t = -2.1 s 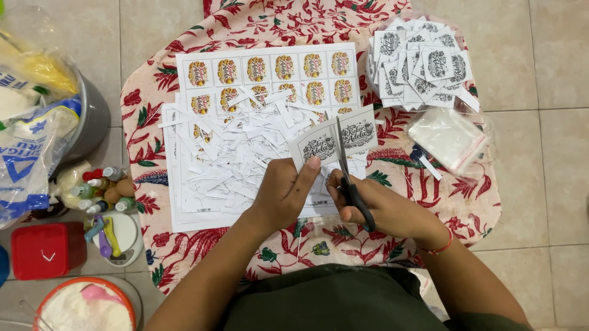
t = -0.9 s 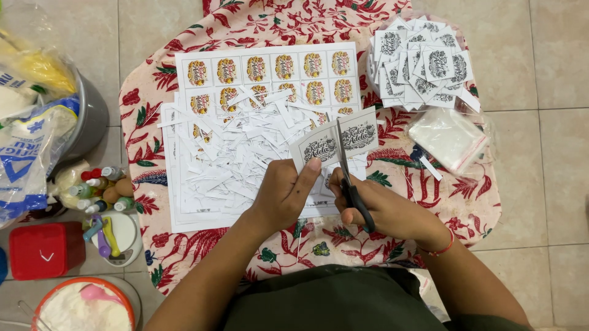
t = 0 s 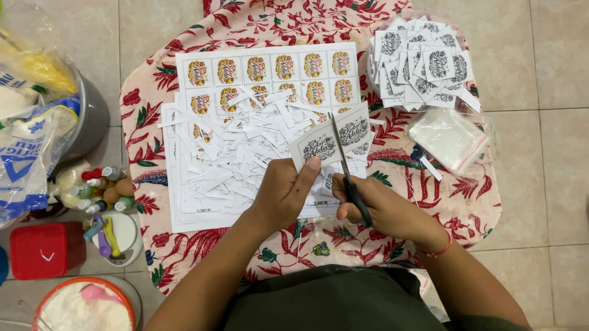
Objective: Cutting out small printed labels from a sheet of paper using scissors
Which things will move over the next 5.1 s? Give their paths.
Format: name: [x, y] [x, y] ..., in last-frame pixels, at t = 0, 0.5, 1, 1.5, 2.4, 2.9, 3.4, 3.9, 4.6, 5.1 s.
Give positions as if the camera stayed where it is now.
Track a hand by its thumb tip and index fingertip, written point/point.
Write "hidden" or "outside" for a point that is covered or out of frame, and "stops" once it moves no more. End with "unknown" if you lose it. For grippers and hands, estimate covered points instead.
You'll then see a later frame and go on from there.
black-handled scissors: [348, 177] [349, 184] [348, 185] [348, 183] [347, 183] [348, 183] [346, 178] [353, 170] [385, 156] [346, 191]
black-and-white printed label: [316, 148] [316, 147] [318, 147] [319, 149] [320, 150] [320, 150] [317, 149] [317, 150] [331, 163] [316, 152]
black-and-white printed label: [353, 130] [357, 143] stops
left hand: [317, 158]/[302, 199] [315, 156]/[304, 197] [316, 156]/[303, 197] [316, 157]/[303, 198] [316, 161]/[305, 199] [317, 159]/[304, 198] [316, 157]/[304, 200] [315, 161]/[302, 202] [326, 169]/[307, 197] [311, 161]/[299, 196]
right hand: [330, 211]/[340, 207] [342, 215]/[331, 198] [338, 222]/[327, 197] [341, 219]/[327, 194] [338, 217]/[328, 195] [339, 219]/[327, 196] [335, 216]/[327, 195] [337, 210]/[330, 196] [333, 178]/[338, 182] [337, 224]/[326, 195]

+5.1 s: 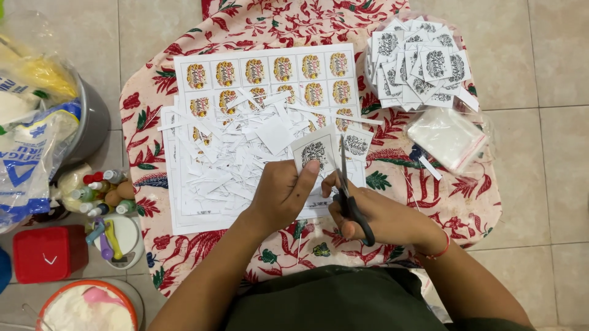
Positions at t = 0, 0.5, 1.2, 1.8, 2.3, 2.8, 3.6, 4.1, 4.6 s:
black-handled scissors: [345, 191] [343, 187] [342, 182] [347, 175] [384, 154] [352, 183] [344, 185] stops
black-and-white printed label: [315, 153] [317, 155] [315, 154] [313, 152] [333, 170] [319, 155] stops
left hand: [310, 162]/[299, 197] [322, 162]/[308, 197] [315, 163]/[302, 197] [312, 161]/[301, 199] [326, 170]/[307, 195] [316, 164]/[291, 198] [317, 160]/[296, 197] [324, 156]/[303, 197] [324, 157]/[301, 199]
right hand: [337, 224]/[326, 195] [336, 223]/[319, 192] [332, 221]/[322, 195] [329, 211]/[332, 209] [346, 173]/[349, 167] [344, 216]/[327, 189] [335, 218]/[323, 194] stops

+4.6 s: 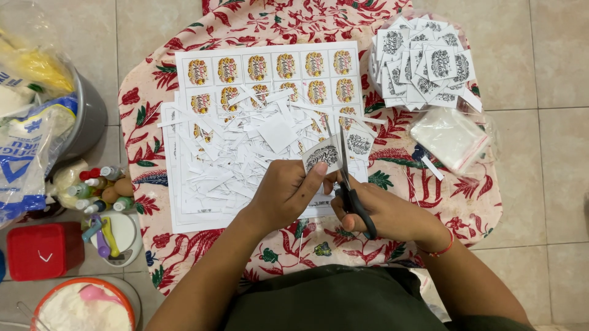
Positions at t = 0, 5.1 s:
black-handled scissors: [347, 185] [405, 144]
black-and-white printed label: [323, 156] [433, 65]
right hand: [338, 221]/[324, 192] [381, 152]/[385, 126]

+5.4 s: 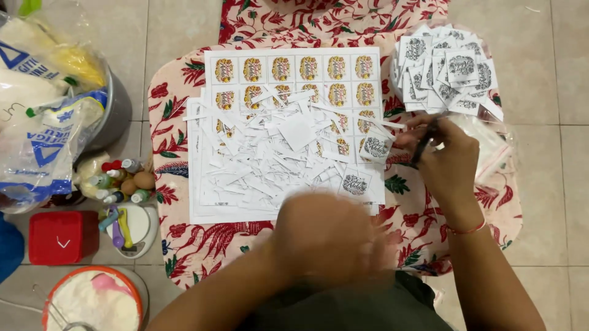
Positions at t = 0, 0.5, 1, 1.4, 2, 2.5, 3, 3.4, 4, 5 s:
black-handled scissors: [426, 140] [446, 120] [425, 149] [438, 135] [379, 168] [379, 167] stops
black-and-white printed label: [375, 147] [379, 148] [382, 149] [366, 137] [356, 129] stops
left hand: [377, 197]/[362, 176] [374, 147]/[362, 138] [384, 157]/[369, 150] [369, 142]/[344, 169] [355, 133]/[325, 166] [356, 134]/[330, 168] stops
right hand: [391, 135]/[408, 126] [397, 124]/[415, 121] [388, 154]/[409, 146] [415, 152]/[397, 140] [369, 198]/[357, 187] [369, 198]/[355, 185] [370, 199]/[358, 187] [372, 200]/[360, 187] [368, 200]/[352, 173] [364, 195]/[370, 193]

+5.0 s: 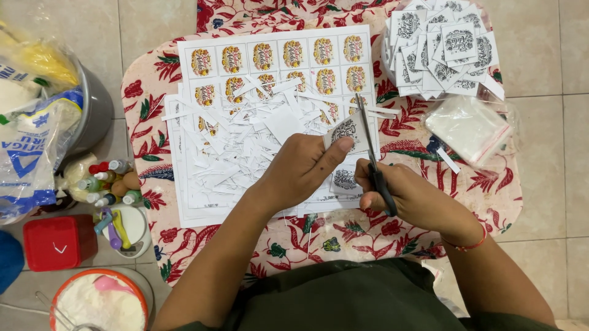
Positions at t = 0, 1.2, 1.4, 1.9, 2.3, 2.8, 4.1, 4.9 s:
black-handled scissors: [374, 164] [415, 135] [437, 125] [372, 169] [368, 173] [368, 171] [370, 170] [369, 163]
black-and-white printed label: [343, 132] [354, 155] [362, 143] [344, 135] stops
left hand: [343, 136]/[320, 174] [358, 158]/[328, 185] [360, 159]/[330, 186] [333, 136]/[310, 168] [327, 135]/[306, 166] [328, 135]/[309, 167] stops
right hand: [354, 198]/[362, 193] [365, 155]/[366, 149] [373, 143]/[379, 134] [366, 185]/[351, 162] [354, 208]/[343, 185] [354, 208]/[344, 186] [354, 208]/[348, 188] [350, 201]/[354, 193]

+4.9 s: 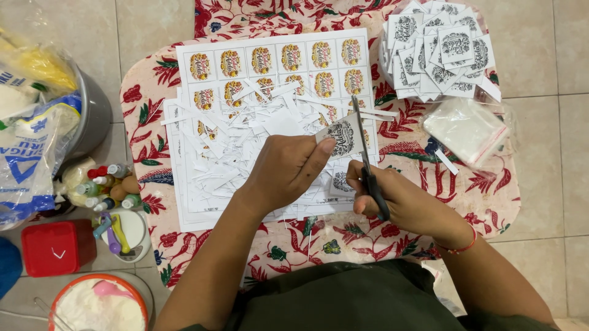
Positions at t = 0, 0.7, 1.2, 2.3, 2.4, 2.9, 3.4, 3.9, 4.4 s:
black-handled scissors: [367, 165] [426, 139] [504, 52] [357, 151] [362, 146] [425, 118] [420, 124] [388, 159] [365, 176]
black-and-white printed label: [340, 138] [359, 151] [442, 60] stops
black-and-white printed label: [342, 181] [342, 181] [342, 181] [344, 176] [344, 174] [357, 142] [357, 147] [348, 148] [333, 136]
left hand: [328, 140]/[309, 171] [348, 150]/[328, 178] [356, 182]/[315, 184] [341, 186]/[324, 180] [341, 186]/[324, 179] [363, 160]/[329, 174] [357, 160]/[335, 180] [342, 151]/[320, 185] [330, 137]/[306, 178]
right hand: [348, 203]/[353, 195] [366, 159]/[373, 148] [455, 55]/[485, 47] [353, 175]/[354, 162] [354, 177]/[356, 167] [372, 144]/[377, 138] [374, 151]/[376, 149] [371, 180]/[355, 153] [353, 215]/[338, 187]

